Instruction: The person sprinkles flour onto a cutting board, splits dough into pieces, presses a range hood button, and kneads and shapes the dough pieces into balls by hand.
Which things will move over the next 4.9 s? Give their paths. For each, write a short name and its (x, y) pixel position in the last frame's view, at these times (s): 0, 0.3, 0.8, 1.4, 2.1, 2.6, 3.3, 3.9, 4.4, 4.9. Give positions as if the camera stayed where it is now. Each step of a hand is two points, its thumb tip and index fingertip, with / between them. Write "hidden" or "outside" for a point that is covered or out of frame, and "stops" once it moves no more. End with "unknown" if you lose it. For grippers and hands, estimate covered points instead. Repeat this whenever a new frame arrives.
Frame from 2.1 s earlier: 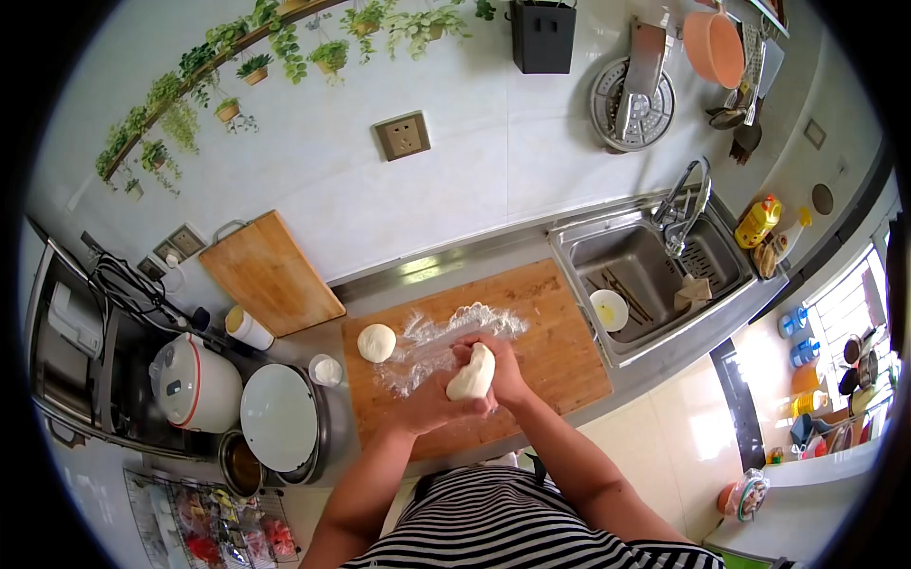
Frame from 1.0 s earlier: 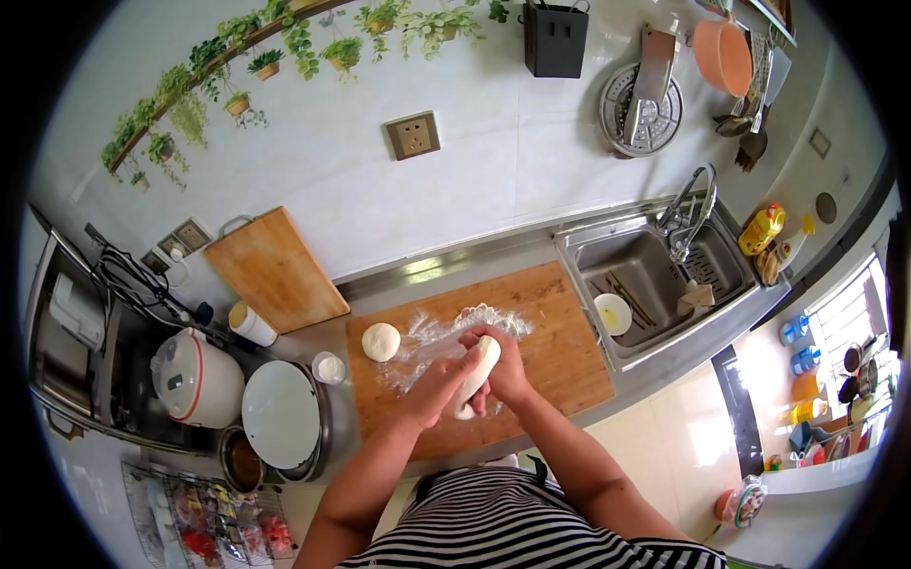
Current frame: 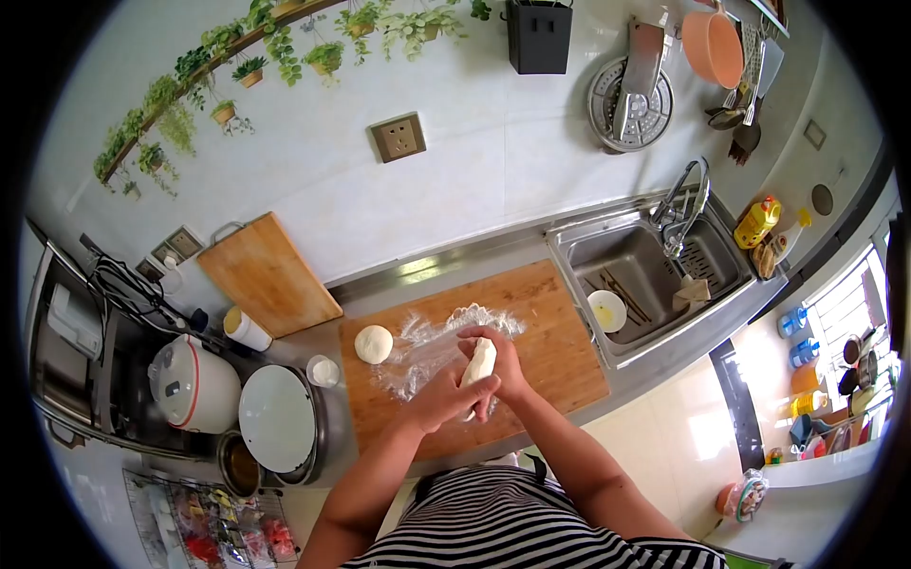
white dough ring: (478, 373) (474, 373) (464, 381) (476, 376) (476, 379) (473, 375) (474, 380) (467, 394) (468, 393) (467, 382)
left hand: (501, 382)/(490, 399) (493, 371)/(482, 389) (475, 370)/(473, 385) (498, 380)/(489, 388) (499, 377)/(491, 378) (482, 367)/(482, 384) (500, 376)/(489, 388) (479, 374)/(472, 413) (473, 369)/(464, 401) (479, 386)/(475, 398)
right hand: (462, 359)/(465, 338) (461, 365)/(464, 341) (458, 372)/(454, 342) (469, 371)/(470, 346) (472, 366)/(474, 343) (463, 353)/(464, 342) (465, 372)/(467, 351) (457, 371)/(465, 358) (459, 377)/(461, 357) (462, 376)/(460, 360)

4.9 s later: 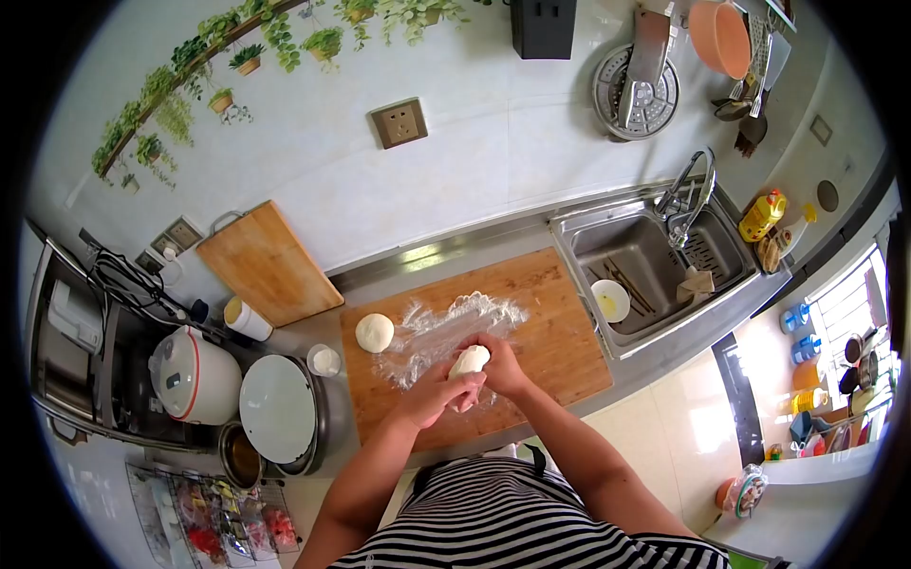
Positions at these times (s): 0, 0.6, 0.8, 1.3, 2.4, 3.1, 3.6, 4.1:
white dough ring: (468, 371) (464, 375) (471, 372) (483, 364) (478, 352) (452, 354) (450, 385) (458, 393)
left hand: (481, 376)/(476, 388) (469, 357)/(459, 379) (474, 345)/(460, 374) (481, 396)/(472, 387) (430, 351)/(493, 385) (443, 345)/(450, 354) (456, 366)/(457, 390) (474, 379)/(459, 405)
right hand: (464, 365)/(462, 349) (467, 362)/(466, 346) (481, 369)/(477, 349) (485, 370)/(480, 359) (531, 297)/(471, 316) (492, 337)/(467, 352) (442, 369)/(447, 355) (455, 379)/(453, 362)

